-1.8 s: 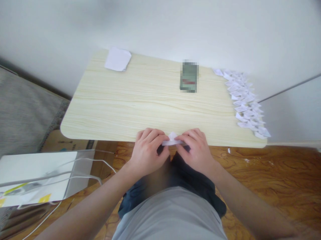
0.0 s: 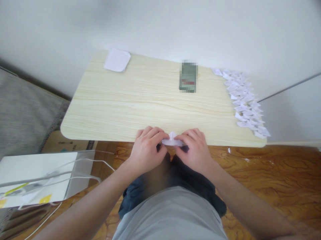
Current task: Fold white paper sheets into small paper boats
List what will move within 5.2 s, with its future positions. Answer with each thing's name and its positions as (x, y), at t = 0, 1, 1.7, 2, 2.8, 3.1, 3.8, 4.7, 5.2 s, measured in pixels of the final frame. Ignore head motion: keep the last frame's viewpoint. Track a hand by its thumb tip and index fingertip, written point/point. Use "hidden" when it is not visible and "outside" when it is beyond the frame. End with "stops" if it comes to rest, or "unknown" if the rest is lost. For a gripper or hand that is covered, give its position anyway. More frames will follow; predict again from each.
folded white paper: (172, 140) (171, 139) (171, 144) (173, 147) (173, 145) (173, 140) (183, 103) outside outside
left hand: (162, 144)/(169, 141) (165, 138)/(168, 139) (165, 148)/(168, 148) (169, 145)/(169, 142) (168, 147)/(167, 143) (168, 141)/(167, 140) (177, 104)/(172, 104) outside outside
right hand: (177, 145)/(175, 140) (178, 139)/(178, 139) (178, 147)/(176, 147) (177, 144)/(177, 143) (179, 146)/(179, 144) (182, 142)/(181, 139) (189, 101)/(184, 104) outside outside

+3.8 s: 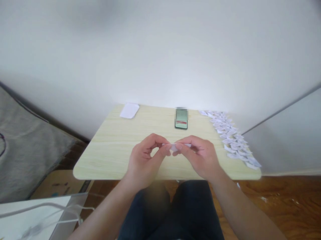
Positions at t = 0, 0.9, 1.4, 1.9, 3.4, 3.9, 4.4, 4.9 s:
folded white paper: (174, 147) (183, 80) (191, 84) (192, 85) (193, 93) (192, 95) (192, 94) (189, 90)
left hand: (170, 147)/(168, 147) (176, 80)/(174, 79) (183, 88)/(182, 86) (187, 91)/(186, 90) (188, 87)/(190, 85) (186, 84)/(185, 88) (188, 81)/(185, 88) (185, 79)/(185, 85)
right hand: (178, 146)/(175, 147) (191, 79)/(190, 76) (191, 87)/(193, 82) (194, 90)/(195, 83) (189, 91)/(191, 87) (187, 91)/(188, 89) (190, 91)/(196, 87) (191, 88)/(189, 89)

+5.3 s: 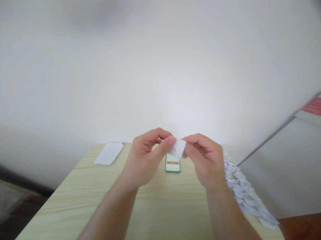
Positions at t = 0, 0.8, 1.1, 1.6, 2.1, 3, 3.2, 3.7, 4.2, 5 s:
folded white paper: (178, 147) (178, 141) (177, 139) (180, 139) (180, 140) (179, 150) (180, 150) (182, 149) (176, 144) (173, 144)
left hand: (175, 139)/(175, 147) (176, 142)/(175, 148) (176, 141)/(174, 149) (173, 145)/(177, 146) (174, 145)/(176, 146) (171, 148)/(178, 145) (173, 149)/(180, 147) (172, 148)/(180, 148) (174, 141)/(174, 145) (170, 141)/(168, 135)
right hand: (183, 143)/(180, 147) (184, 138)/(183, 144) (181, 142)/(182, 151) (181, 141)/(185, 152) (179, 145)/(184, 153) (182, 145)/(187, 137) (182, 145)/(184, 138) (185, 139)/(185, 137) (181, 141)/(184, 135) (181, 144)/(178, 140)

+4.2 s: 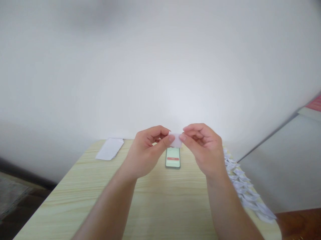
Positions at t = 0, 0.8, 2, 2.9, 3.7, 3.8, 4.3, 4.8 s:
folded white paper: (176, 139) (174, 139) (180, 142) (168, 219) stops
left hand: (174, 137)/(174, 141) (170, 136)/(169, 131) (176, 142)/(171, 141) (162, 225)/(165, 225) (162, 221)/(162, 224) (162, 221)/(162, 224) (158, 222)/(166, 219) (160, 222)/(163, 223)
right hand: (181, 137)/(185, 130) (182, 140)/(179, 136) (186, 140)/(188, 141) (175, 224)/(173, 224) (172, 217)/(176, 222) (172, 217)/(176, 222) (176, 217)/(173, 217) (176, 236)/(165, 227)

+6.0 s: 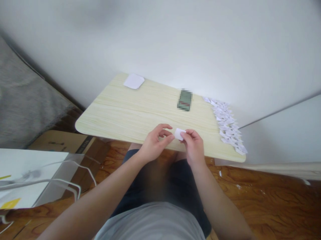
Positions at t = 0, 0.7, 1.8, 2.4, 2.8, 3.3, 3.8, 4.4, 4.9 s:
folded white paper: (180, 134) (173, 138) (173, 138) (172, 138) (171, 139) (170, 142) (168, 148) (177, 142) (177, 139)
left hand: (173, 137)/(172, 129) (168, 139)/(170, 140) (170, 137)/(169, 139) (167, 138)/(171, 136) (167, 138)/(170, 137) (165, 143)/(168, 141) (165, 151)/(169, 150) (171, 144)/(173, 142) (171, 143)/(175, 141)
right hand: (182, 132)/(183, 133) (179, 142)/(179, 135) (177, 140)/(179, 143) (178, 140)/(176, 138) (177, 141)/(174, 139) (171, 147)/(171, 137) (174, 151)/(169, 147) (180, 144)/(179, 143) (185, 140)/(180, 139)

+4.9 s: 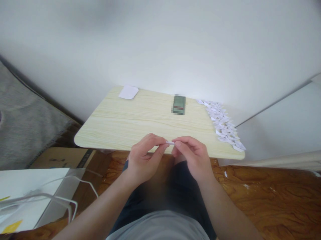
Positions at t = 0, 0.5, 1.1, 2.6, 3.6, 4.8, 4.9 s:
folded white paper: (171, 143) (174, 148) (171, 147) (170, 148) (173, 138) stops
left hand: (166, 147)/(169, 145) (169, 153)/(173, 145) (171, 147)/(171, 147) (167, 148)/(170, 150) (169, 136)/(172, 138) (166, 140)/(165, 137) (166, 141)/(166, 138)
right hand: (177, 143)/(173, 142) (174, 147)/(174, 144) (176, 148)/(174, 147) (173, 149)/(172, 151) (175, 136)/(176, 137) (174, 136)/(172, 136) (173, 137)/(172, 135)

